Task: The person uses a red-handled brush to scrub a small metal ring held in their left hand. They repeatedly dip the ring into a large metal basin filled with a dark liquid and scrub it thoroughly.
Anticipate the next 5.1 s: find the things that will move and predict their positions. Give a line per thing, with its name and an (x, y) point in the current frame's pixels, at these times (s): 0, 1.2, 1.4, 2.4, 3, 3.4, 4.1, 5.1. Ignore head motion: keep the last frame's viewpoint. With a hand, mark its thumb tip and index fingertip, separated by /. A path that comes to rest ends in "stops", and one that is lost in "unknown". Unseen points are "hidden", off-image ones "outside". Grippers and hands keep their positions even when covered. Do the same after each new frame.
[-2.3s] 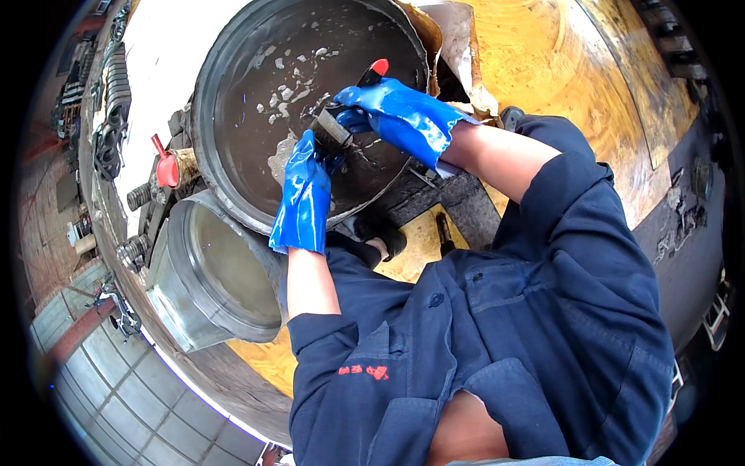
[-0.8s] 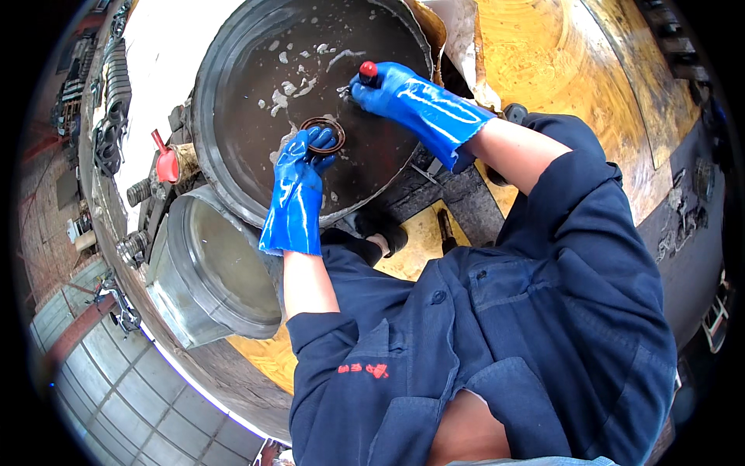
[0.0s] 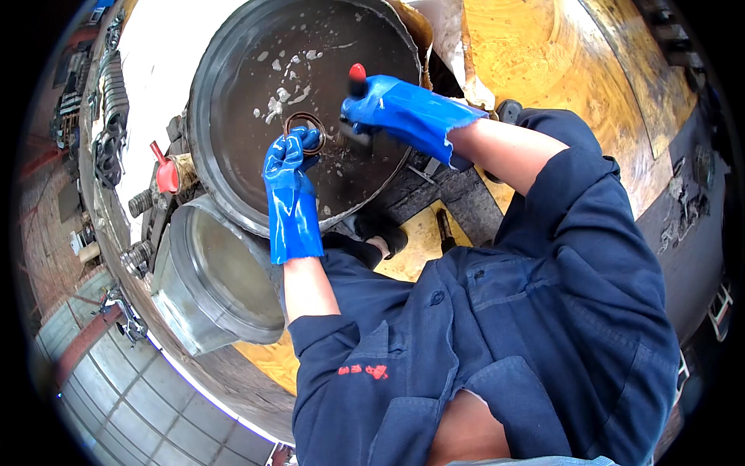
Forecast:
red-tipped brush: (357, 105) (357, 173) (355, 172) (364, 127) (360, 85) (328, 114) (343, 117) (355, 116)
copper-brown metal ring: (304, 133) (410, 13) (428, 21) hidden hidden hidden hidden hidden
left hand: (294, 137)/(299, 131) (403, 30)/(410, 18) (417, 24)/(414, 12) (351, 173)/(351, 163) (321, 141)/(321, 134) (316, 149)/(316, 137) (306, 135)/(320, 130) (309, 128)/(329, 135)
right hand: (344, 110)/(354, 118) (380, 163)/(373, 157) (372, 160)/(366, 155) (370, 131)/(367, 116) (352, 97)/(356, 93) (324, 130)/(323, 123) (329, 127)/(329, 129) (364, 138)/(358, 125)

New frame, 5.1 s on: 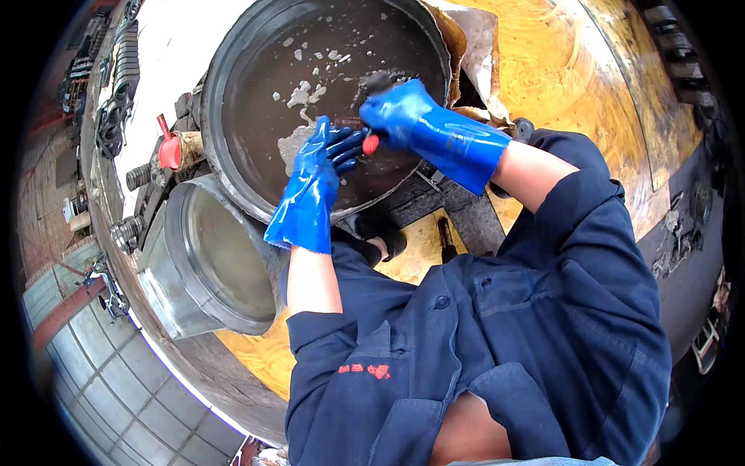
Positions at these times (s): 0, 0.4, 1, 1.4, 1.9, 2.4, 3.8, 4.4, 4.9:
red-tipped brush: (375, 113) (382, 103) (354, 109) (377, 108) (370, 100) (362, 107) (371, 97) (366, 153) (367, 147)
copper-brown metal ring: (346, 132) (334, 133) (333, 131) (329, 122) (338, 129) (325, 129) (315, 122) (450, 14) hidden
left hand: (327, 120)/(345, 130) (321, 132)/(326, 127) (325, 132)/(331, 127) (323, 127)/(323, 121) (316, 125)/(329, 119) (305, 128)/(319, 123) (322, 131)/(316, 122) (435, 22)/(443, 10) (346, 84)/(335, 72)
right hand: (381, 136)/(376, 122) (375, 113)/(368, 105) (349, 114)/(341, 104) (365, 110)/(368, 116) (364, 97)/(355, 105) (353, 119)/(359, 117) (363, 111)/(369, 114) (398, 162)/(385, 151) (395, 155)/(385, 146)

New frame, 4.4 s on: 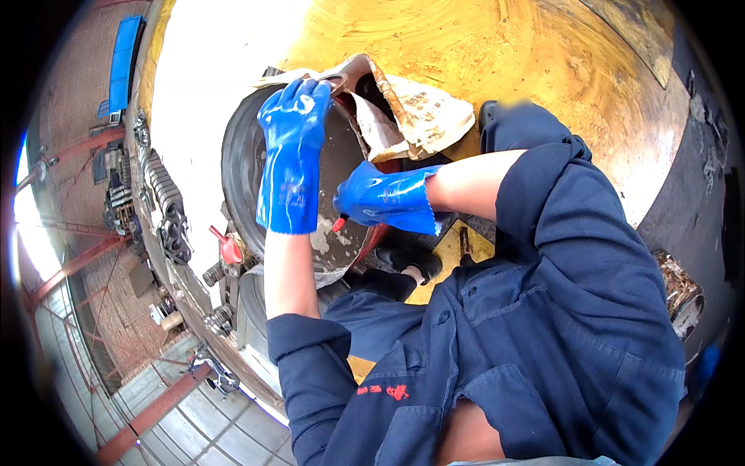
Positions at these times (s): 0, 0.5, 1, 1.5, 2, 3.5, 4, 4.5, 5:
red-tipped brush: (343, 217) (342, 212) (346, 185) (344, 180) (343, 185) (337, 164) (319, 182) (340, 167) (344, 187)
left hand: (324, 100)/(322, 86) (316, 165)/(306, 158) (359, 214)/(349, 209) (354, 220)/(358, 221) (381, 222)/(380, 213) (316, 212)/(322, 204) (306, 212)/(312, 206) (305, 209)/(312, 200) (318, 207)/(334, 203)
right hand: (370, 212)/(359, 207) (365, 208)/(357, 203) (349, 191)/(347, 183) (345, 188)/(344, 178) (347, 192)/(346, 182) (335, 174)/(344, 170) (315, 195)/(313, 191) (325, 187)/(332, 180) (350, 202)/(343, 198)

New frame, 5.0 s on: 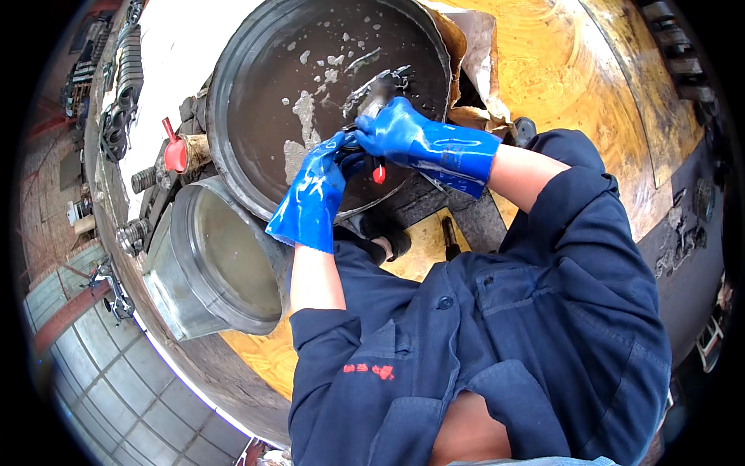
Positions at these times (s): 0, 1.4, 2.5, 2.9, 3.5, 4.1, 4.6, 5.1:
red-tipped brush: (378, 122) (356, 115) (368, 109) (353, 130) (367, 120) (377, 102) (379, 107) (363, 149)
black metal ring: (352, 142) (343, 134) (343, 137) (339, 136) (334, 137) (334, 130) (326, 128) (336, 124)
left hand: (335, 131)/(353, 134) (332, 129)/(337, 124) (319, 126)/(341, 123) (321, 129)/(335, 125) (311, 130)/(325, 129) (315, 128)/(318, 123) (310, 130)/(313, 124) (325, 127)/(330, 121)
right hand: (377, 141)/(370, 134) (355, 118)/(345, 109) (353, 109)/(350, 117) (354, 144)/(354, 138) (361, 129)/(357, 118) (364, 110)/(368, 119) (369, 114)/(376, 128) (361, 151)/(350, 138)

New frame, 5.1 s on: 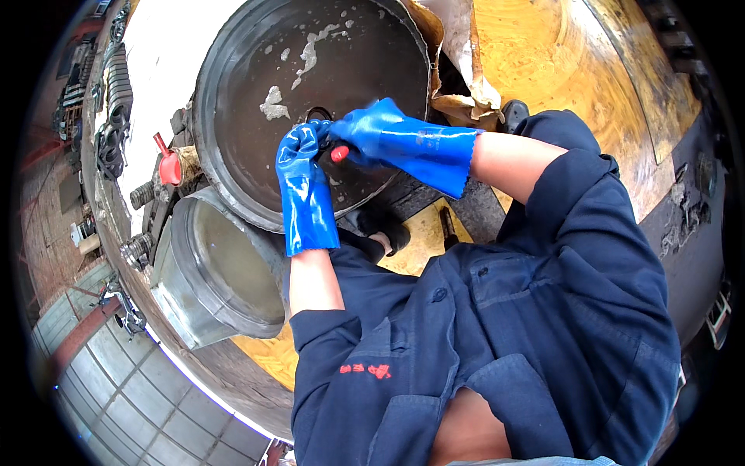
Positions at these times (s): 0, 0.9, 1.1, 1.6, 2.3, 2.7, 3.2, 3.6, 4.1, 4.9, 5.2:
red-tipped brush: (347, 149) (381, 166) (369, 174) (361, 177) (362, 158) (370, 138) (371, 125) (360, 110) (337, 96) (355, 98) (360, 119)
black metal ring: (318, 126) (337, 88) (406, 15) outside hidden hidden hidden hidden hidden hidden hidden
copper-brown metal ring: hidden hidden hidden hidden hidden hidden hidden (337, 163) (325, 138) (324, 108) (335, 134)
left hand: (307, 131)/(312, 124) (314, 92)/(316, 86) (394, 6)/(385, 2) (389, 34)/(377, 24) (331, 139)/(321, 129) (336, 157)/(335, 163) (347, 174)/(346, 186) (338, 158)/(338, 151) (299, 138)/(301, 129) (296, 129)/(301, 122) (316, 123)/(337, 130)
right hand: (345, 151)/(333, 139) (399, 163)/(383, 152) (397, 167)/(376, 158) (379, 164)/(376, 157) (395, 164)/(376, 151) (388, 144)/(382, 135) (385, 134)/(383, 127) (365, 119)/(363, 112) (324, 104)/(318, 101) (336, 113)/(346, 112) (368, 136)/(360, 127)

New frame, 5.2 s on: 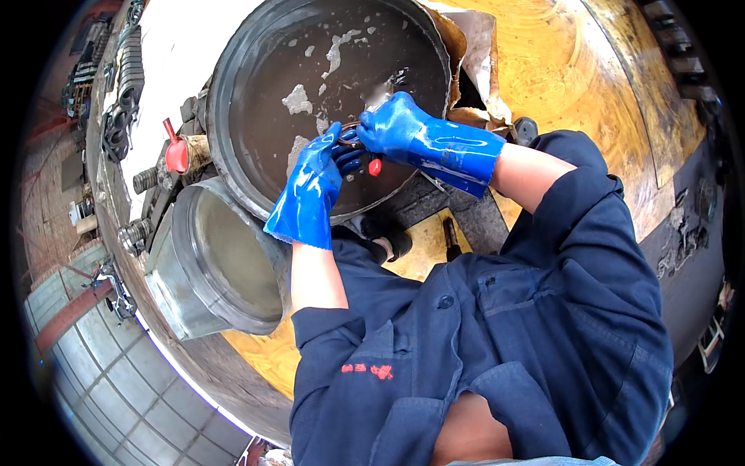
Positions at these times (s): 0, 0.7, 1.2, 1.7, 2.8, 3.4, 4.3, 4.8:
red-tipped brush: (377, 123) (361, 110) (373, 104) (378, 112) (381, 95) (356, 94) (357, 123) (359, 124)
copper-brown metal ring: (350, 135) (339, 133) (337, 131) (333, 123) (335, 136) (336, 131) (330, 123) (329, 128)
left hand: (334, 123)/(353, 132) (325, 128)/(331, 123) (325, 129)/(331, 125) (323, 127)/(322, 120) (326, 132)/(331, 131) (328, 130)/(333, 127) stops
right hand: (383, 141)/(376, 131) (363, 116)/(354, 106) (365, 110)/(358, 103) (365, 110)/(368, 113) (371, 104)/(372, 100) (349, 100)/(343, 96) (353, 130)/(348, 125) (362, 131)/(350, 120)

